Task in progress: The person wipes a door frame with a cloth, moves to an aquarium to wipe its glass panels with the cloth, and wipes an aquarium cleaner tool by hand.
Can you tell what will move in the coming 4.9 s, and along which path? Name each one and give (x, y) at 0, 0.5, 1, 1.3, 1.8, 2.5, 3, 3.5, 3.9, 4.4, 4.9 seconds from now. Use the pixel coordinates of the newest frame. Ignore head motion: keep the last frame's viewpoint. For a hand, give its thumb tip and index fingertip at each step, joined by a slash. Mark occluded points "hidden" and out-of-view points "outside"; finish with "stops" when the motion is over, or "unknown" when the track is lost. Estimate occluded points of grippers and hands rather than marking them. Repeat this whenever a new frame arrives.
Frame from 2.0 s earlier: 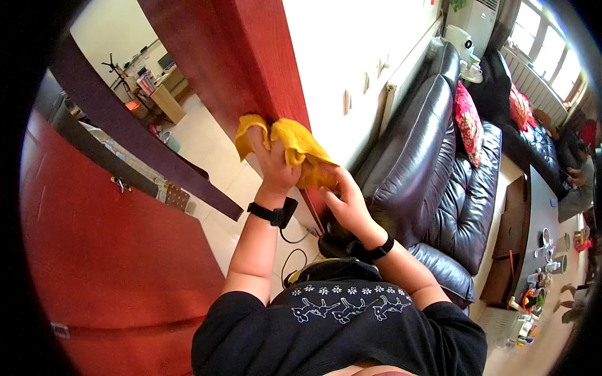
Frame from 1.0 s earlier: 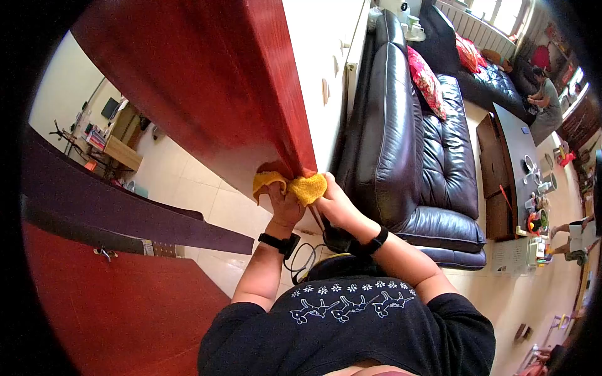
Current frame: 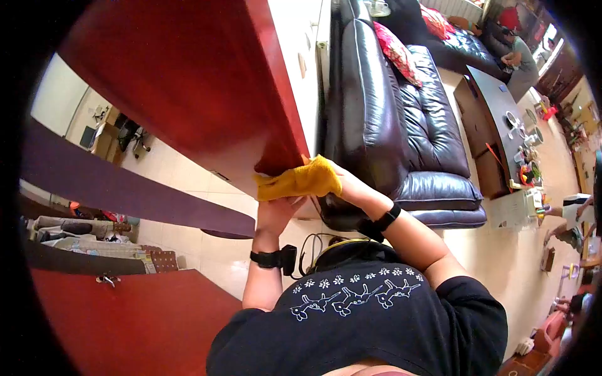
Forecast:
yellow cloth: (299, 181) (307, 180) (273, 159) (266, 153) (284, 180) (348, 211) (438, 226) (496, 227) (487, 228) (456, 236) (431, 226)
left hand: (267, 179)/(290, 170) (255, 190)/(267, 165) (293, 166)/(270, 145) (269, 156)/(270, 137) (295, 179)/(282, 167) (339, 215)/(332, 197) (408, 245)/(397, 217) (468, 243)/(470, 231) (446, 240)/(439, 236) (397, 260)/(389, 259) (365, 246)/(359, 243)
right hand: (313, 175)/(307, 164) (335, 200)/(325, 180) (316, 170)/(302, 140) (297, 179)/(292, 142) (307, 189)/(296, 170) (374, 206)/(363, 198) (483, 203)/(470, 191) (519, 226)/(512, 211) (522, 220)/(512, 210) (499, 216)/(490, 203) (479, 204)/(472, 202)

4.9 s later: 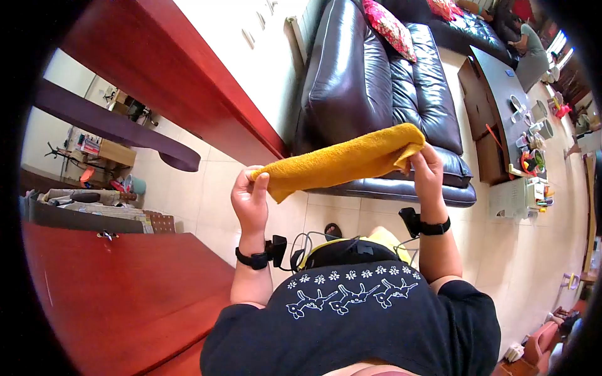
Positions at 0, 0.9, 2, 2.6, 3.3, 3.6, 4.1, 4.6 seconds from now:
yellow cloth: (339, 163) (428, 202) (315, 235) outside outside outside outside outside
left hand: (264, 174)/(265, 173) (395, 196)/(394, 190) (285, 283)/(264, 277) outside outside unknown
right hand: (411, 149)/(401, 147) (459, 195)/(453, 188) (353, 194)/(340, 179) (285, 347)/(268, 345) outside outside unknown

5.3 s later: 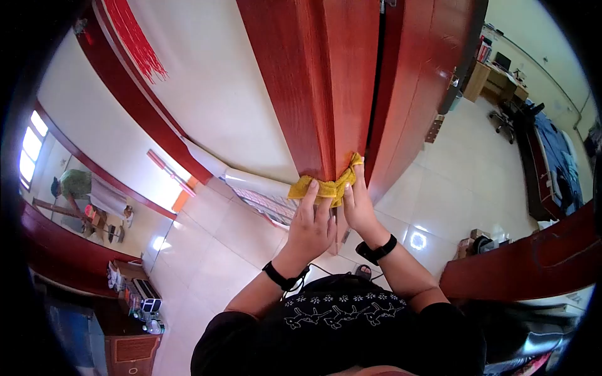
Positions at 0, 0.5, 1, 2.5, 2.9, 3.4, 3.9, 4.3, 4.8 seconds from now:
yellow cloth: (329, 188) (329, 175) (323, 183) (334, 171) (329, 134) (332, 141) (335, 150) (333, 158) (336, 170)
left hand: (331, 217)/(328, 195) (332, 194)/(325, 167) (331, 208)/(338, 196) (333, 197)/(330, 170) (341, 157)/(304, 119) (339, 154)/(300, 121) (323, 159)/(312, 138) (319, 173)/(306, 152) (320, 185)/(287, 163)
right hand: (346, 183)/(357, 161) (341, 194)/(354, 163) (338, 195)/(351, 162) (346, 183)/(363, 146) (340, 146)/(355, 80) (330, 158)/(341, 94) (331, 164)/(328, 115) (327, 171)/(321, 129) (339, 174)/(336, 127)

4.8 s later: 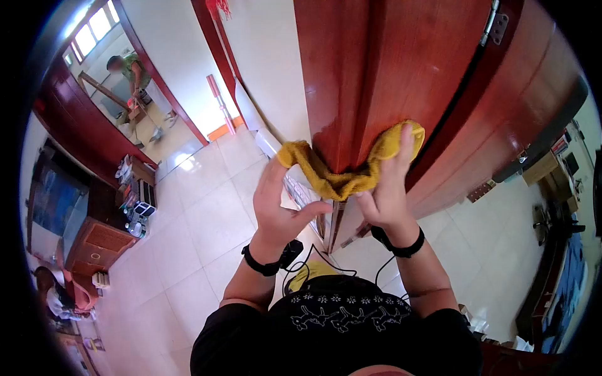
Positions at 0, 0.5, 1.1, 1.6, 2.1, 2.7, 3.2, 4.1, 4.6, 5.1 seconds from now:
yellow cloth: (348, 182) (373, 109) (380, 90) (376, 116) (361, 163) (356, 192) (353, 206) (347, 219) (369, 194) (368, 194)
left hand: (325, 189)/(300, 151) (330, 133)/(303, 73) (356, 133)/(310, 67) (346, 149)/(313, 93) (332, 181)/(318, 151) (329, 214)/(332, 190) (341, 224)/(339, 204) (332, 236)/(331, 217) (334, 219)/(337, 197) (328, 208)/(337, 201)
right hand: (351, 189)/(373, 139) (418, 102)/(462, 69) (370, 98)/(424, 34) (353, 134)/(421, 66) (338, 174)/(395, 120) (336, 206)/(343, 175) (330, 218)/(358, 187) (333, 228)/(357, 201) (361, 199)/(393, 171) (364, 192)/(400, 163)

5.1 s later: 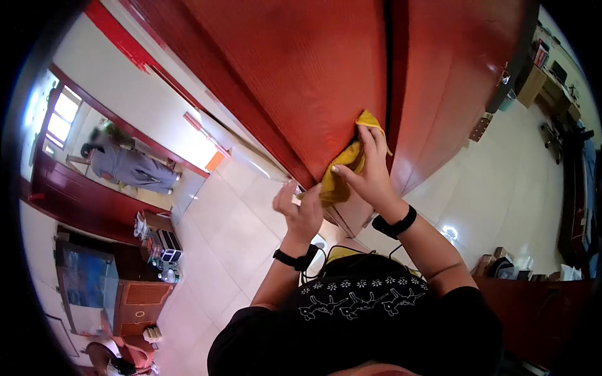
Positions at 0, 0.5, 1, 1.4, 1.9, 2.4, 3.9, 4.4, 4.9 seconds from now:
yellow cloth: (342, 167) (304, 147) (314, 148) (317, 153) (320, 162) (327, 189) (325, 189) (321, 180) (319, 185)
left hand: (312, 195)/(314, 185) (254, 157)/(236, 144) (298, 167)/(260, 152) (300, 169)/(263, 154) (294, 175)/(276, 163) (305, 202)/(309, 200) (309, 202)/(283, 184) (311, 192)/(291, 174) (297, 191)/(292, 184)
right hand: (336, 167)/(361, 126) (306, 150)/(313, 102) (297, 177)/(316, 101) (302, 174)/(325, 108) (318, 176)/(328, 119) (322, 196)/(335, 155) (340, 189)/(346, 159) (336, 175)/(344, 150) (342, 174)/(347, 159)

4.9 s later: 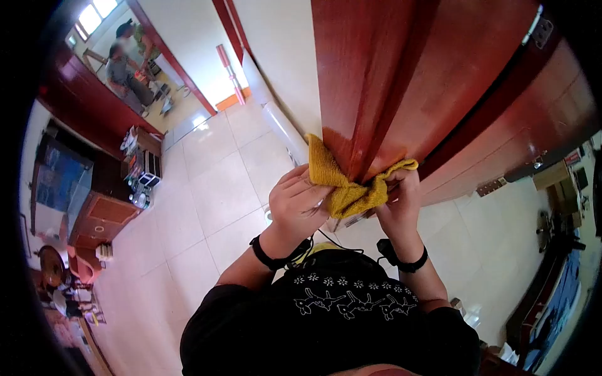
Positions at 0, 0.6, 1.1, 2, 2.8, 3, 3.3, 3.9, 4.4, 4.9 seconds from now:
yellow cloth: (354, 192) (367, 179) (379, 175) (431, 122) (384, 183) (377, 188) (370, 185) (372, 189) (382, 159) (398, 112)
left hand: (330, 190)/(332, 182) (346, 180)/(351, 164) (344, 186)/(351, 167) (392, 160)/(405, 125) (364, 215)/(376, 190) (356, 208)/(359, 185) (354, 190)/(348, 170) (342, 186)/(354, 179) (321, 130)/(295, 66) (362, 106)/(318, 4)
right hand: (376, 188)/(391, 178) (362, 191)/(396, 155) (351, 173)/(430, 112) (416, 113)/(480, 72) (375, 192)/(412, 157) (373, 201)/(408, 161) (356, 204)/(385, 165) (373, 203)/(395, 167) (385, 190)/(427, 125) (359, 168)/(395, 97)

